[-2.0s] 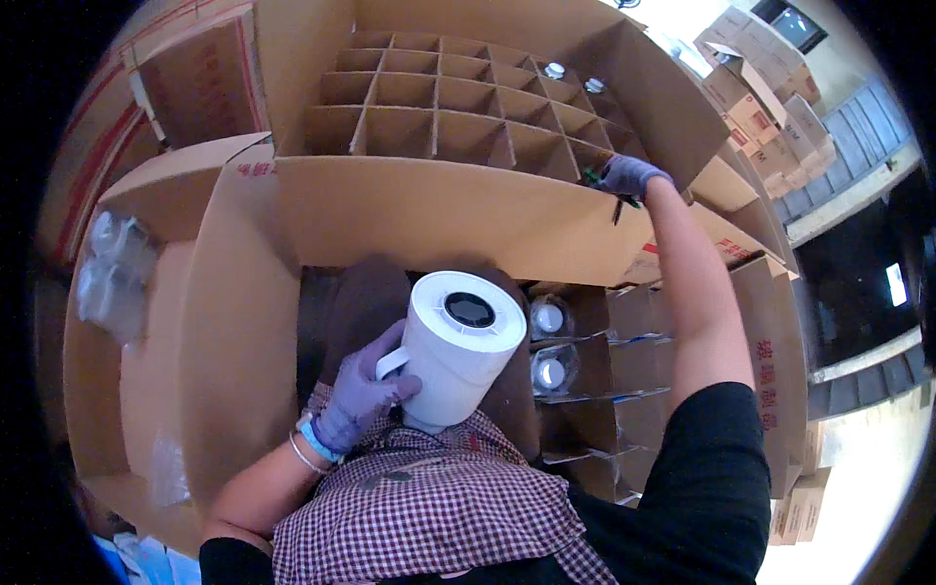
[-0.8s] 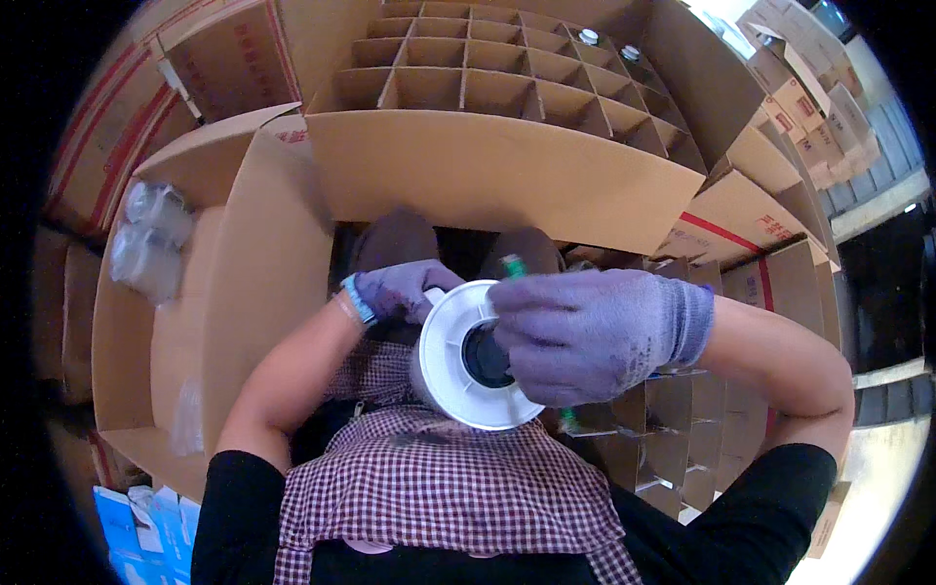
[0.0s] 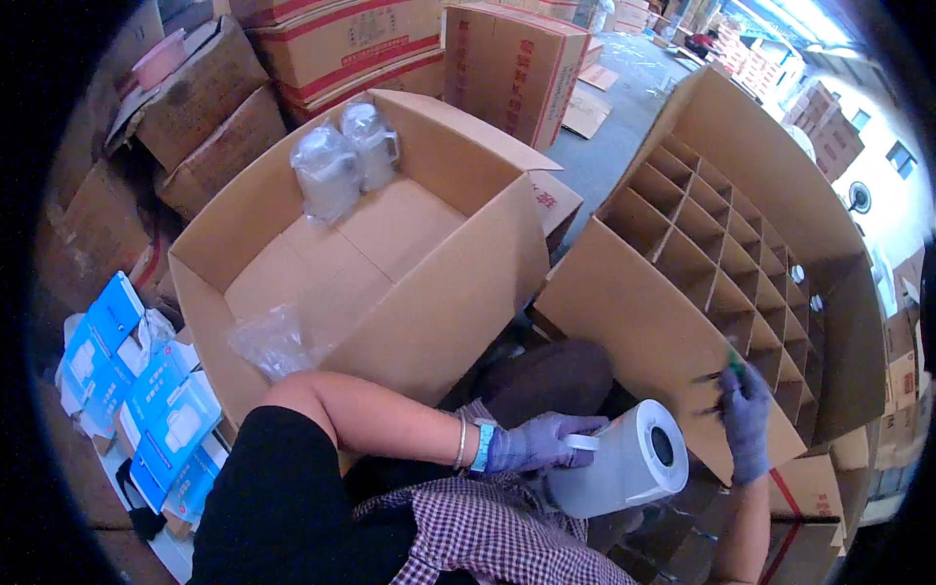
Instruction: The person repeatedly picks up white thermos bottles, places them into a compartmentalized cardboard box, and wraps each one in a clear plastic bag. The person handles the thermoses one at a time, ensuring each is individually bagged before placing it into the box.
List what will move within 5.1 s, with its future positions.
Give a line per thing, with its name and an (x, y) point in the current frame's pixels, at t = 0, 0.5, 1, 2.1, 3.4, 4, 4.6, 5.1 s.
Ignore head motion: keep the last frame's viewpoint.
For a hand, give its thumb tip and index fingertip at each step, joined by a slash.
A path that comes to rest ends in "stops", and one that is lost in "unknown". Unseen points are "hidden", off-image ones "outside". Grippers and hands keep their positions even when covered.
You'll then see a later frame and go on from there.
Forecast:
white thermos with handle: (614, 465) (621, 444) (621, 444) (621, 444) (635, 427) outside (638, 570) outside
green-handled tool: (727, 373) (786, 427) (794, 411) (792, 399) stops
clear plastic bag: (326, 178) (333, 182) (383, 131) (726, 250) (639, 378) outside (630, 569) outside
left hand: (594, 465)/(603, 423) (358, 149)/(349, 132) (365, 94)/(380, 87) (706, 254)/(715, 235) (593, 429)/(596, 411) outside (426, 214)/(431, 199) (341, 163)/(337, 149)
right hand: (707, 398)/(712, 393) (794, 410)/(799, 410) (800, 389)/(817, 370) (743, 329)/(765, 299) (564, 514)/(603, 484) outside (669, 574)/(684, 572) (644, 581)/(663, 580)

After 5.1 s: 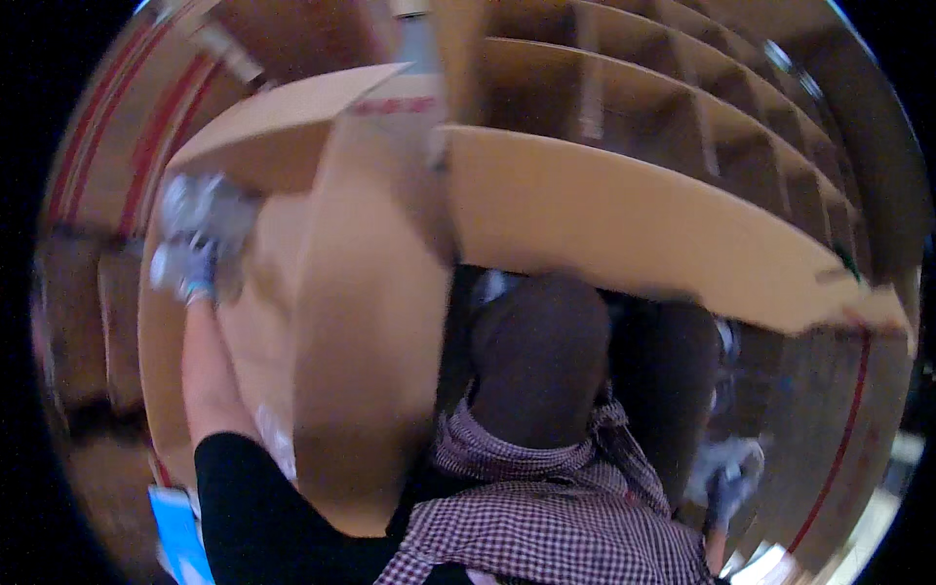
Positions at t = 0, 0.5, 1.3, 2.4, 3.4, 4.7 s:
white thermos with handle: (724, 471) (700, 472) (697, 464) stops
white thermos with handle: (190, 268) (210, 296) (644, 459) (474, 310) (730, 339) (741, 341)
clear plastic bag: (720, 471) (688, 476) (800, 576) stops
white thermos cup lid: (164, 266) (166, 290) (722, 466) (778, 107) stops
white thermos base with black center: hidden hidden (575, 471) (296, 331) (699, 212) outside
left hand: (197, 241)/(186, 231) (191, 282)/(183, 279) (562, 450)/(541, 389) (287, 436)/(340, 333) (610, 257)/(587, 215) (634, 5)/outside
right hand: (722, 464)/(741, 454) (710, 436)/(723, 429) (716, 478)/(744, 426) (722, 239)/(703, 162) (754, 443)/(785, 462) (742, 437)/(776, 441)

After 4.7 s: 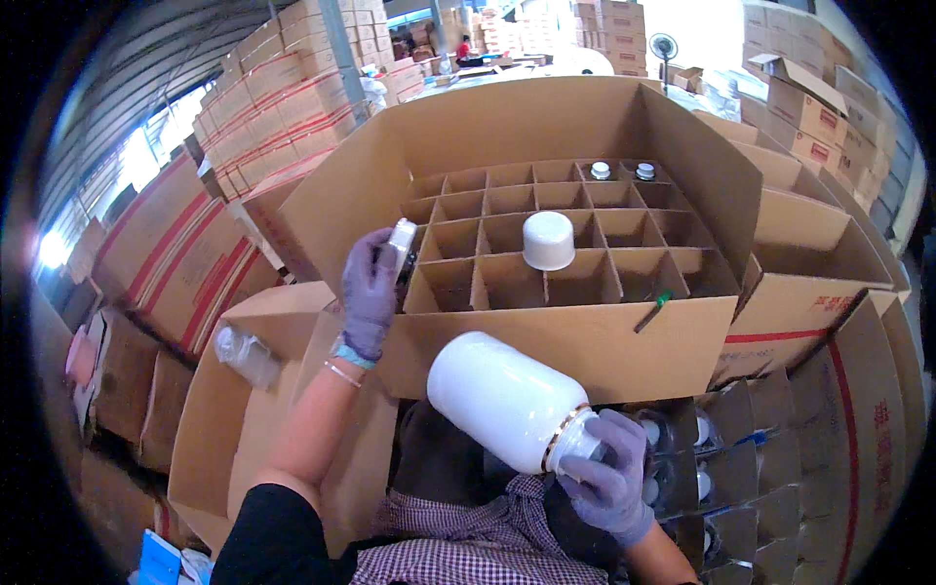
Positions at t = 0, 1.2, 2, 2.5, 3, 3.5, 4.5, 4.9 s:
white thermos with handle: (512, 404) (579, 418) (502, 499) (506, 492) (409, 549) (414, 535) (532, 452) (539, 441)
white thermos base with black center: (399, 246) (440, 278) stops
silver glass thermos liner: (600, 174) (602, 114) (431, 506) (447, 484) hidden hidden (525, 482) (514, 467)
left hand: (401, 254)/(401, 241) (606, 104)/(588, 77) (429, 539)/(431, 465) (437, 524)/(441, 456) (413, 502)/(442, 465) (408, 511)/(434, 471) (471, 502)/(478, 484) (462, 502)/(467, 480)
right hand: (560, 480)/(562, 469) (581, 464)/(587, 450) (590, 447)/(592, 417) (620, 442)/(609, 426) outside/(409, 528) (417, 571)/(439, 493) (602, 433)/(569, 407) (608, 429)/(579, 403)

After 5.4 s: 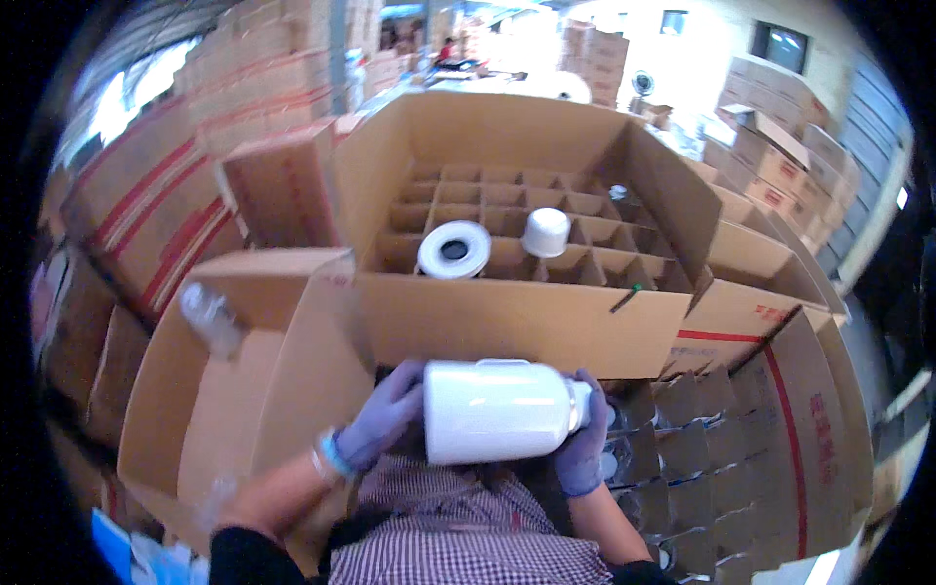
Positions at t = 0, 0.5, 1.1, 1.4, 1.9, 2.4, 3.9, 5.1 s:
white thermos with handle: (497, 412) (381, 358) (431, 383) (483, 428) (483, 419) (483, 419) (476, 421) (469, 498)
white thermos cup lid: (546, 233) (549, 233) (519, 406) (506, 431) (480, 476) (480, 476) (471, 489) hidden
white thermos base with black center: (453, 252) (453, 252) (453, 252) (453, 252) (437, 253) (433, 317) (483, 362) (474, 475)
silver glass thermos liner: hidden hidden hidden (485, 424) (476, 392) hidden hidden hidden
left hand: (434, 394)/(454, 380) (322, 390)/(336, 371) (385, 428)/(370, 390) (462, 449)/(450, 434) (412, 344)/(412, 309) (454, 369)/(433, 310) (460, 357)/(473, 361) (514, 427)/(528, 402)
right hand: (595, 395)/(570, 375) (539, 227)/(537, 198) (511, 395)/(503, 378) (503, 320)/(499, 303) (466, 252)/(456, 235) (441, 344)/(446, 288) (508, 366)/(490, 361) (487, 528)/(445, 496)

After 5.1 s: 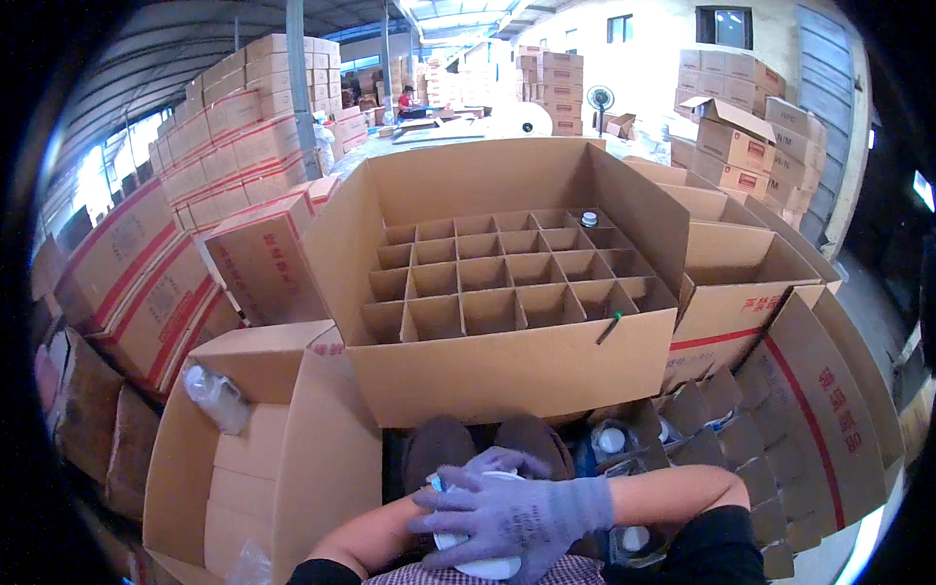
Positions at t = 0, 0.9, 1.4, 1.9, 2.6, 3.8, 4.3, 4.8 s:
white thermos with handle: (483, 544) (487, 533) (505, 518) (528, 490) (506, 529) (495, 480) (506, 468) (506, 468)
white thermos with handle: (216, 399) (216, 399) (216, 399) (216, 399) (216, 399) (216, 399) (216, 399) (233, 373)
green-handled tool: (610, 325) (610, 325) (610, 325) (621, 325) (566, 485) (596, 302) (651, 318) (636, 315)
clear plastic bag: (219, 402) (219, 402) (219, 402) (219, 402) (219, 402) (219, 402) (221, 374) (255, 381)
white thermos base with black center: (483, 524) (489, 497) (522, 490) (547, 466) (521, 523) (502, 423) (532, 421) (532, 421)
left hand: (518, 472)/(528, 445) (478, 505)/(484, 474) (488, 532)/(479, 482) (495, 518)/(480, 471) (458, 517)/(495, 488) (496, 493)/(479, 453) (251, 373)/(238, 362) (280, 396)/(289, 393)
right hand: (499, 571)/(453, 547) (512, 520)/(476, 475) (503, 520)/(477, 469) (610, 311)/(623, 301) (577, 524)/(567, 519) (587, 319)/(594, 307) (653, 305)/(661, 293) (652, 305)/(651, 284)

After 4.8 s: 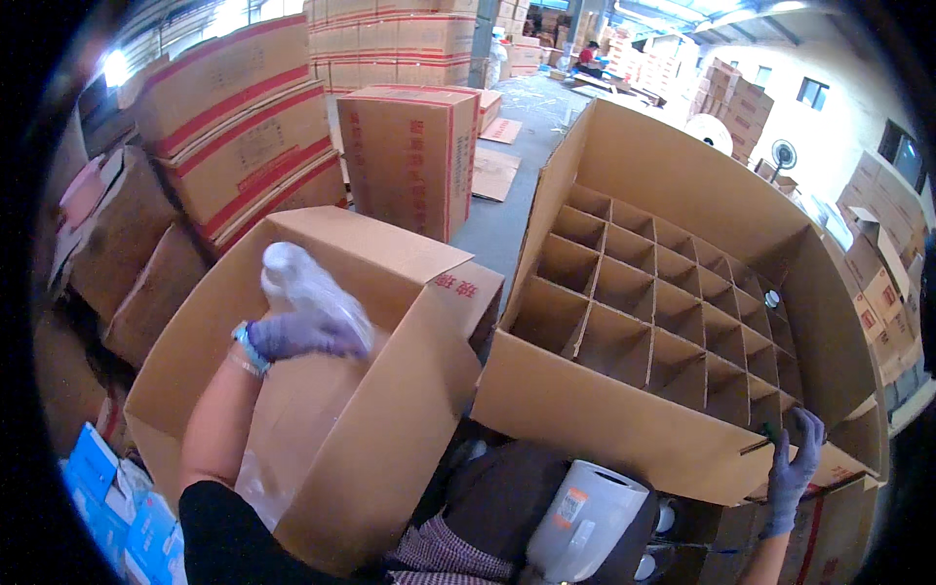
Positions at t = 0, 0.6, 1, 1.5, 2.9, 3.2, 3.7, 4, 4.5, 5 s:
white thermos with handle: (588, 524) (588, 524) (588, 524) (588, 524) outside outside hidden hidden hidden hidden
white thermos with handle: (297, 285) (333, 353) (333, 353) (333, 353) (333, 353) (333, 353) (312, 324) (303, 343) (242, 318) (600, 555)
clear plastic bag: (322, 300) (672, 347) (711, 373) (588, 387) outside outside hidden hidden hidden hidden
left hand: (349, 340)/(361, 336) (692, 41)/(749, 82) (683, 442)/(688, 364) (561, 433)/(562, 422) outside (555, 514)/(567, 500) (281, 296)/(245, 284) (277, 315)/(279, 326) (139, 370)/(162, 317) (492, 541)/(514, 506)
right hand: (786, 437)/(797, 417) (562, 494)/(690, 434) (693, 416)/(738, 376) (633, 463)/(634, 454) outside outside outside outside (621, 522)/(623, 471) outside/(687, 571)

